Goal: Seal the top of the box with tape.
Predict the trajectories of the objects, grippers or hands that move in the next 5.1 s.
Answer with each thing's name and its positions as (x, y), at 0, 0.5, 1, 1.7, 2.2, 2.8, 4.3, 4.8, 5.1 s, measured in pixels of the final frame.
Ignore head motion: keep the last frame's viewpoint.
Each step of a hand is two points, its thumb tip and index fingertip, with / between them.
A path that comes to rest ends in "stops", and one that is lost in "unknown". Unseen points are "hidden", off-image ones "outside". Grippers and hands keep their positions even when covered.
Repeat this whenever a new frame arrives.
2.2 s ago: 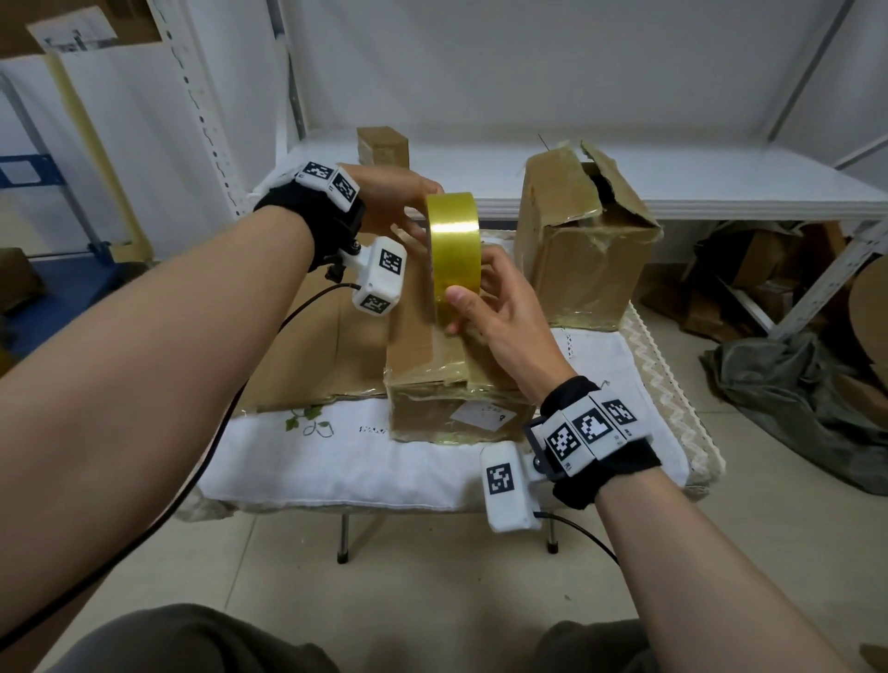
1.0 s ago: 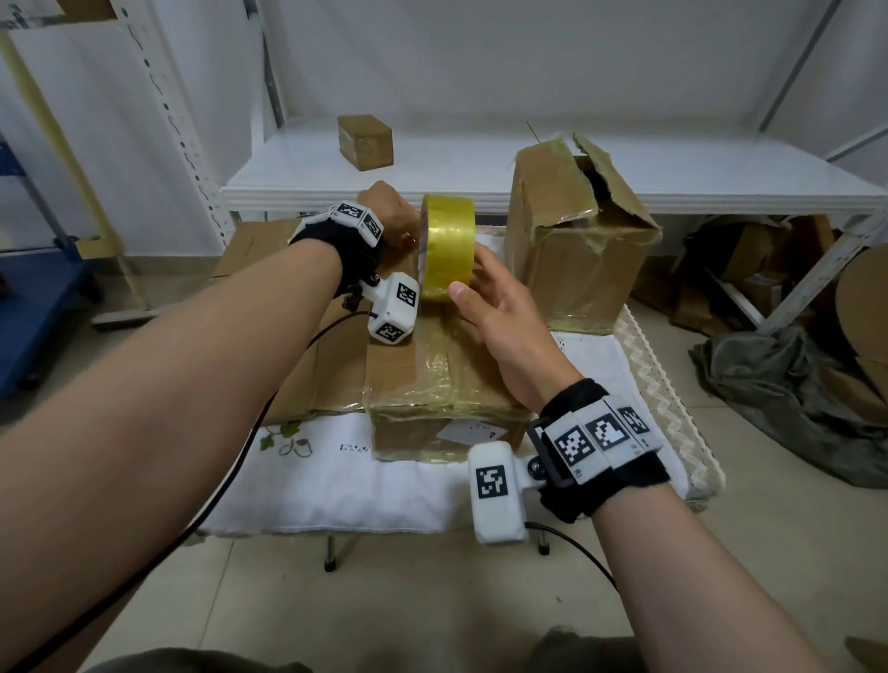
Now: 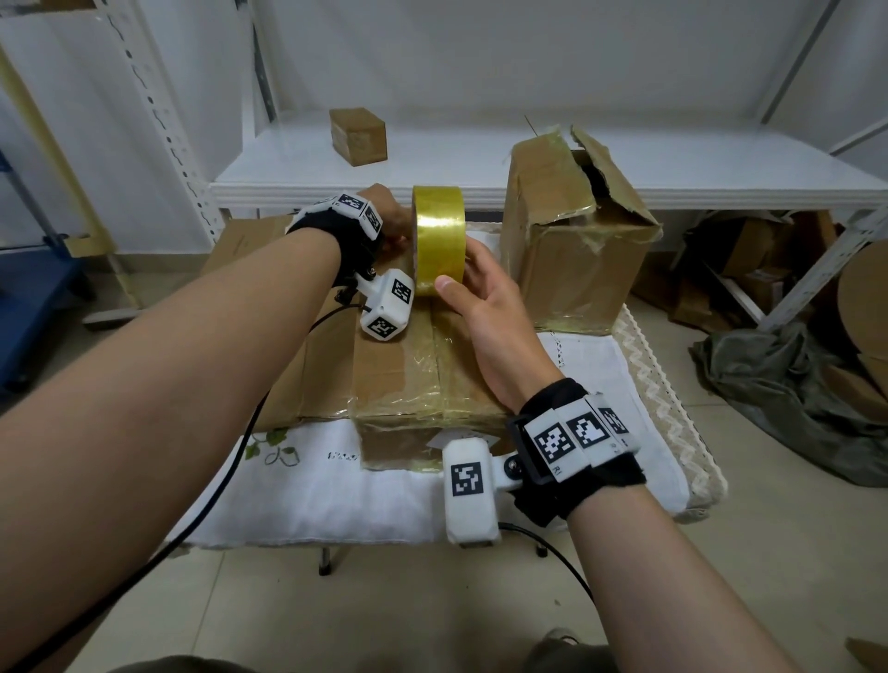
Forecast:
yellow tape roll: (438, 239) (440, 239) (439, 239) (438, 248) (439, 269) (441, 261) (446, 267) (438, 294) (435, 309)
left hand: (406, 231)/(393, 233) (404, 227)/(403, 234) (418, 236)/(415, 243) (424, 243)/(417, 258) (422, 265)/(418, 265) (415, 276)/(419, 287) (422, 314)/(454, 294) (415, 312)/(439, 287) (418, 306)/(424, 309)
right hand: (440, 283)/(444, 243) (436, 278)/(438, 247) (437, 279)/(437, 249) (433, 272)/(434, 250) (445, 259)/(435, 255) (434, 269)/(421, 256) (431, 293)/(428, 277) (427, 304)/(425, 287) (425, 292)/(421, 295)

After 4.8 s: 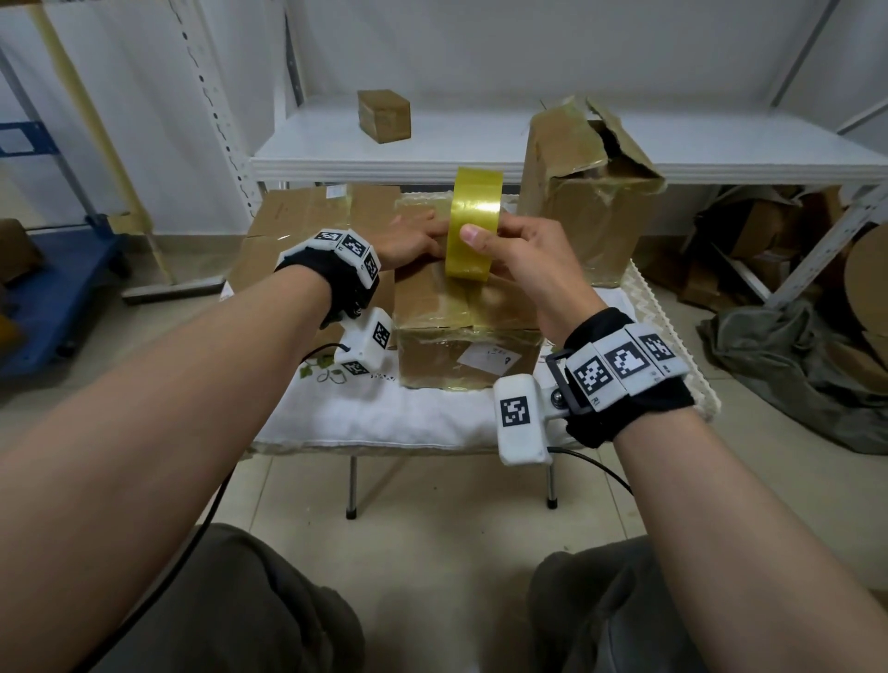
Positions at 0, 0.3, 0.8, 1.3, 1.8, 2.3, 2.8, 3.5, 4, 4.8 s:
yellow tape roll: (473, 223) (471, 234) (478, 229) (484, 233) (477, 253) (493, 243) (484, 248) (480, 271) (487, 274) (490, 309)
small cardboard box with white labels: (465, 303) (465, 303) (465, 303) (465, 303) (465, 303) (465, 303) (460, 313) (459, 319) (459, 321) (448, 307)
left hand: (447, 254)/(466, 237) (449, 249)/(452, 257) (439, 256)/(468, 247) (455, 223)/(483, 249) (457, 235)/(463, 270) (464, 274)/(477, 272) (455, 355)/(465, 257) (450, 352)/(466, 275) (463, 361)/(472, 278) (461, 353)/(477, 281)
right hand: (464, 230)/(461, 219) (463, 217)/(459, 223) (481, 201)/(467, 227) (455, 256)/(458, 251) (451, 251)/(454, 253) (491, 223)/(482, 270) (474, 205)/(455, 275) (471, 231)/(453, 276) (503, 226)/(460, 282) (487, 284)/(470, 297)

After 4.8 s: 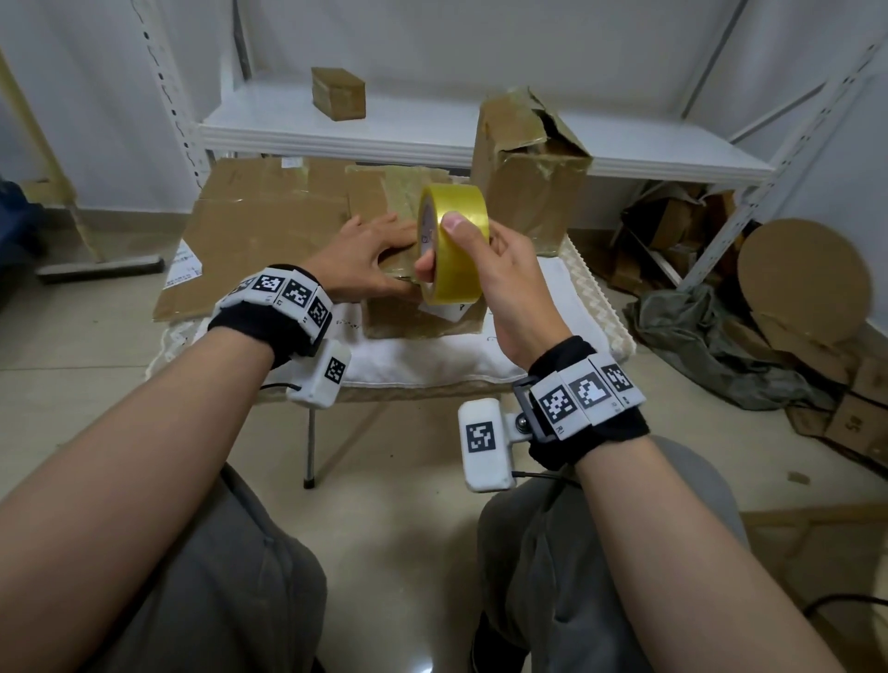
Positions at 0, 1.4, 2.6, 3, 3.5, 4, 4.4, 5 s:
yellow tape roll: (452, 243) (438, 299) (424, 318) stops
small cardboard box with white labels: (411, 260) (415, 227) (413, 222) (414, 222) (414, 226) (409, 221) (404, 214) (409, 226)
small pink cutter: (526, 302) (526, 302) (526, 302) (526, 302) (525, 300) (467, 231) (429, 250) (526, 282)
left hand: (425, 293)/(436, 236) (417, 270)/(444, 230) (403, 265)/(434, 222) (431, 278)/(440, 232) (436, 289)/(439, 235) (437, 298)/(437, 232) stops
right hand: (450, 219)/(435, 234) (432, 260)/(408, 291) (408, 290)/(398, 311) (415, 299)/(409, 307) (520, 302)/(514, 303) (476, 237)/(450, 215) (428, 261)/(415, 243) (523, 290)/(513, 286)

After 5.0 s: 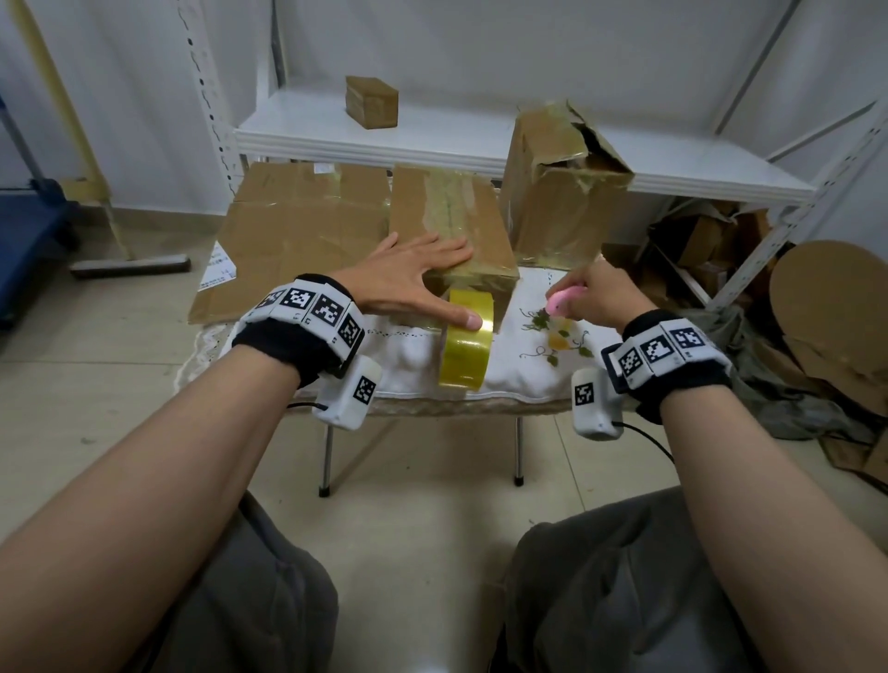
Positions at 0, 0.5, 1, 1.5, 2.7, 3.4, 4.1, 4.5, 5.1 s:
yellow tape roll: (466, 340) (469, 339) (588, 276) (560, 299) (584, 283) stops
small cardboard box with white labels: (450, 240) (451, 240) (453, 248) (455, 247) (446, 243) (446, 240) (448, 247) (431, 219) (426, 194)
small pink cutter: (563, 300) (561, 330) stops
left hand: (474, 319)/(473, 247) (478, 316)/(473, 248) (479, 279)/(477, 247) (464, 310)/(475, 252) (445, 300)/(444, 282) (455, 281)/(442, 272) (414, 211)/(381, 207) (401, 211)/(409, 235) (386, 182)/(423, 219)
right hand: (559, 308)/(548, 303) (466, 297)/(501, 288) (596, 222)/(600, 228) (539, 280)/(560, 267) (452, 285)/(460, 238) (454, 288)/(457, 239) (498, 233)/(511, 235) (512, 210)/(485, 229) (504, 164)/(460, 167)

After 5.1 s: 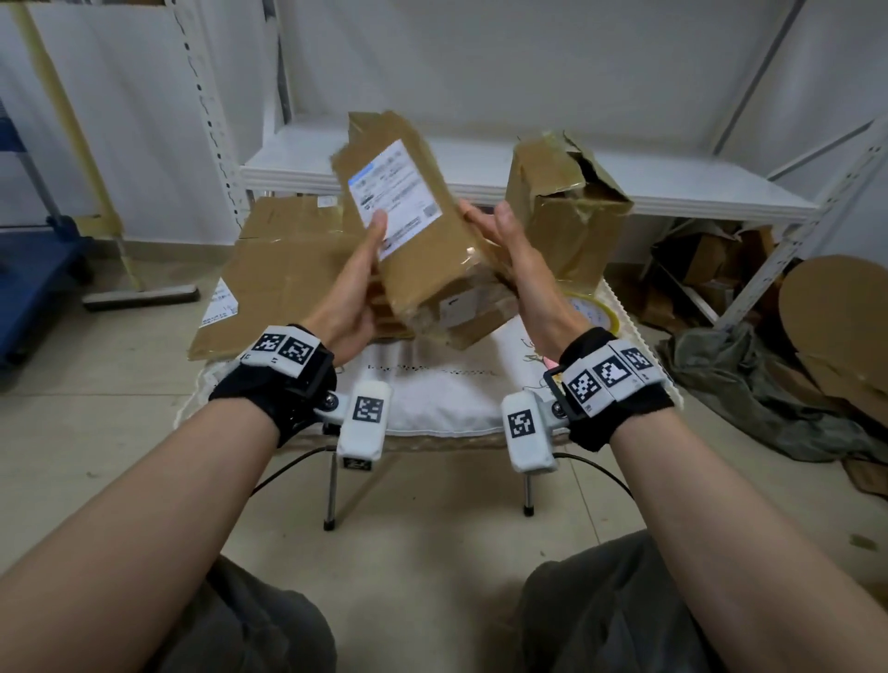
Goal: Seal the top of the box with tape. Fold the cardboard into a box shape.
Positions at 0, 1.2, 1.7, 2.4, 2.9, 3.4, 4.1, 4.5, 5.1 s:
small cardboard box with white labels: (423, 233) (389, 289) (385, 263) (456, 212) (469, 226) (445, 202) (445, 202) (445, 202) hidden
large flattened cardboard box: (287, 272) (287, 272) (287, 272) (287, 272) (287, 272) (302, 256) (238, 213) (208, 102) (326, 54)
left hand: (384, 222)/(422, 256) (355, 211)/(366, 241) (338, 193)/(351, 233) (424, 223)/(432, 241) (437, 226)/(437, 251) (345, 248)/(356, 254) (321, 246)/(324, 258) (275, 219)/(258, 247) (348, 240)/(372, 247)
right hand: (500, 203)/(457, 205) (426, 283)/(437, 269) (473, 286)/(466, 295) (517, 213)/(526, 207) (525, 237)/(520, 216) (431, 284)/(429, 286) (395, 282)/(376, 271) (454, 227)/(430, 193) (504, 171)/(505, 169)

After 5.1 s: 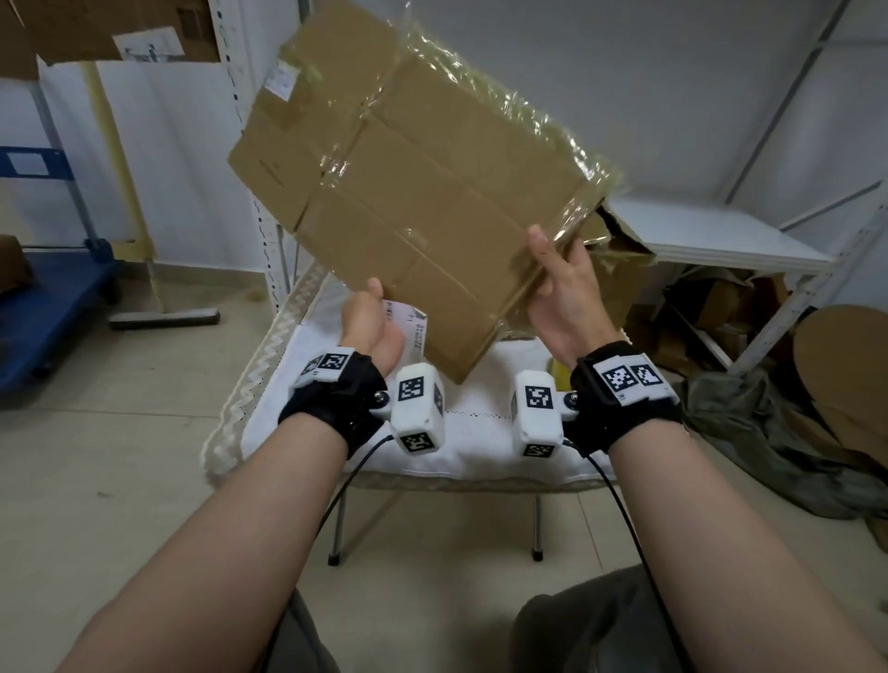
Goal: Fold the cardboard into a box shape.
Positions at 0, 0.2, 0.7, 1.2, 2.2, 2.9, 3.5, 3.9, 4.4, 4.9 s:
large flattened cardboard box: (423, 191) (465, 213) (461, 240) (443, 257) (452, 263) (453, 273) (460, 294) (433, 293) (460, 301) (463, 308)
left hand: (377, 283)/(399, 289) (410, 290)/(408, 295) (311, 226)/(235, 238) (283, 221)/(235, 265) (272, 217)/(232, 264) (268, 192)/(300, 210) (302, 227)/(338, 249) (254, 204)/(344, 231) (295, 187)/(354, 203) (280, 161)/(314, 160)
right hand: (530, 229)/(530, 224) (551, 244)/(560, 233) (604, 235)/(618, 229) (624, 224)/(611, 234) (640, 244)/(630, 235) (616, 217)/(608, 223) (589, 214)/(591, 235) (584, 217)/(591, 217) (607, 222)/(600, 214) (634, 191)/(583, 219)

